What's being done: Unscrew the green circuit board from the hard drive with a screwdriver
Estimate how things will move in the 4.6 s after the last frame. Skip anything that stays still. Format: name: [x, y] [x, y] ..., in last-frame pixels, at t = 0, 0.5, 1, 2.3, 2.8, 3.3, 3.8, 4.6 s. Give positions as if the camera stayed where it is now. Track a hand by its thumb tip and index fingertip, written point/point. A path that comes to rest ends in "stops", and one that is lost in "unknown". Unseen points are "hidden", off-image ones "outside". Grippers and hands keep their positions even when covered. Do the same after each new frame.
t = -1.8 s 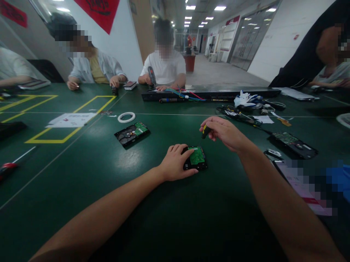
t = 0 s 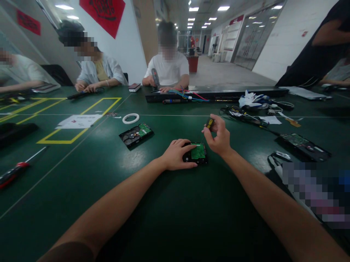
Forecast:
black and yellow screwdriver: [209, 125] [209, 125] [206, 126] [199, 130] [199, 129] [199, 130] [199, 129] [201, 130]
hard drive with green circuit board: [194, 154] [195, 154] [195, 155] [189, 160] stops
left hand: [196, 166]/[197, 146] [197, 166]/[198, 146] [197, 166]/[197, 146] [204, 126]/[207, 118] [204, 126]/[207, 118] [204, 127]/[208, 120] [204, 125]/[206, 118] [208, 126]/[207, 121]
right hand: [205, 130]/[209, 115] [203, 130]/[210, 115] [202, 130]/[207, 115] [198, 154]/[205, 143] [185, 175]/[187, 157] [193, 168]/[188, 158] stops

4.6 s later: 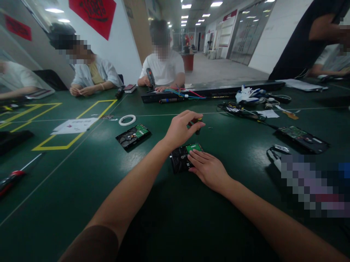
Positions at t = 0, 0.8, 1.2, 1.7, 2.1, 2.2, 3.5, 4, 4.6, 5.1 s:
black and yellow screwdriver: [197, 128] [197, 129] [196, 128] [197, 128] [199, 133] stops
left hand: [203, 124]/[203, 119] [202, 125]/[204, 119] [199, 124]/[204, 117] [201, 125]/[205, 118] [201, 128]/[206, 122] [202, 130]/[207, 124] [203, 127]/[211, 125] [212, 134]/[205, 127] [207, 129]/[210, 124] [210, 131]/[210, 125]
right hand: [190, 168]/[187, 157] [190, 168]/[187, 157] [190, 169]/[190, 153] [189, 168]/[188, 156] [182, 174]/[188, 158] [180, 175]/[185, 156] unknown

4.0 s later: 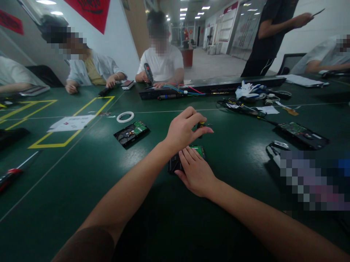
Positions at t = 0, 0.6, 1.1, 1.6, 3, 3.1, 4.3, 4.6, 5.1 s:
left hand: [212, 130]/[205, 122] [207, 124]/[210, 119] [210, 127]/[210, 121] [211, 130]/[209, 123] [210, 129]/[211, 122] stops

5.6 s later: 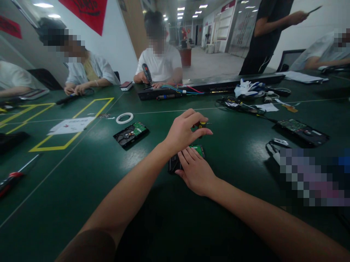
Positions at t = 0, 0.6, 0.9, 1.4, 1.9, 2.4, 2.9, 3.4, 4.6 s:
left hand: [212, 131]/[206, 122] [212, 132]/[210, 123] [212, 131]/[212, 124] [212, 133]/[209, 124] [209, 128]/[212, 122] [210, 130]/[212, 122] [212, 132]/[208, 124] [212, 132]/[209, 123] [205, 126]/[212, 121]

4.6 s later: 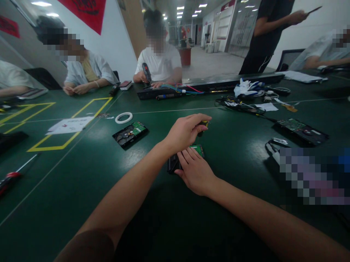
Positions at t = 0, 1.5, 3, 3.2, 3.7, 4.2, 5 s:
left hand: [205, 125]/[212, 120] [211, 131]/[217, 122] [209, 130]/[208, 119] [205, 126]/[213, 115] [210, 128]/[210, 116] [209, 127]/[212, 117] [205, 126]/[216, 118]

